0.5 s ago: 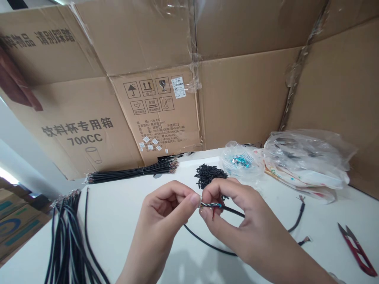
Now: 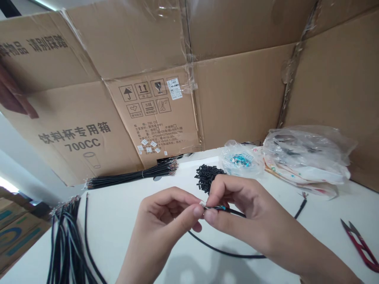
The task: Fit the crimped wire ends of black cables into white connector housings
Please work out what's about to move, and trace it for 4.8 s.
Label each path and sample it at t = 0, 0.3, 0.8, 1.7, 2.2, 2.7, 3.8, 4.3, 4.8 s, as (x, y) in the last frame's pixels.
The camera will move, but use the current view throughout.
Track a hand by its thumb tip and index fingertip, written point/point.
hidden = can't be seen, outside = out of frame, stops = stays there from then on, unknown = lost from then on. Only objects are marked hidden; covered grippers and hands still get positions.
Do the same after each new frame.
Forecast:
black cable with crimped wires: (236, 212) (212, 206) (210, 205) (207, 216) (235, 210) (234, 216) (218, 205) (211, 212) (200, 215)
white connector housing: (203, 205) (205, 203) (203, 202) (202, 214) (194, 206) (195, 208) (193, 206) (195, 207) (197, 207)
left hand: (207, 203)/(201, 209) (214, 207)/(202, 209) (223, 216)/(209, 201) (200, 207)/(201, 219) (194, 199)/(185, 222) (194, 199)/(185, 226) (196, 202)/(192, 216) unknown
right hand: (202, 214)/(213, 220) (203, 219)/(216, 216) (203, 211)/(212, 217) (201, 234)/(206, 225) (204, 208)/(202, 214) (202, 211)/(205, 214) (192, 212)/(200, 220) (209, 213)/(198, 220) (181, 224)/(184, 222)

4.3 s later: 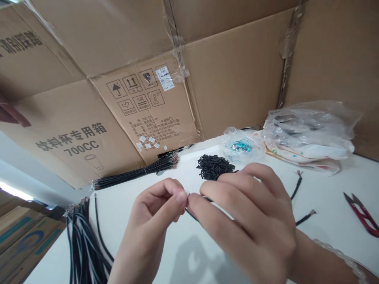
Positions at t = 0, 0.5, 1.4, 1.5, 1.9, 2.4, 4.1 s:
black cable with crimped wires: (207, 200) (198, 203) (191, 195) (191, 192) (189, 185) (179, 188) outside
white connector housing: (191, 196) (194, 196) (185, 191) (184, 186) (180, 180) (170, 183) outside
right hand: (204, 200)/(194, 209) (179, 214)/(183, 212) (193, 194)/(195, 202) (191, 191)/(193, 197) (185, 188)/(193, 197) (169, 193)/(187, 195) outside

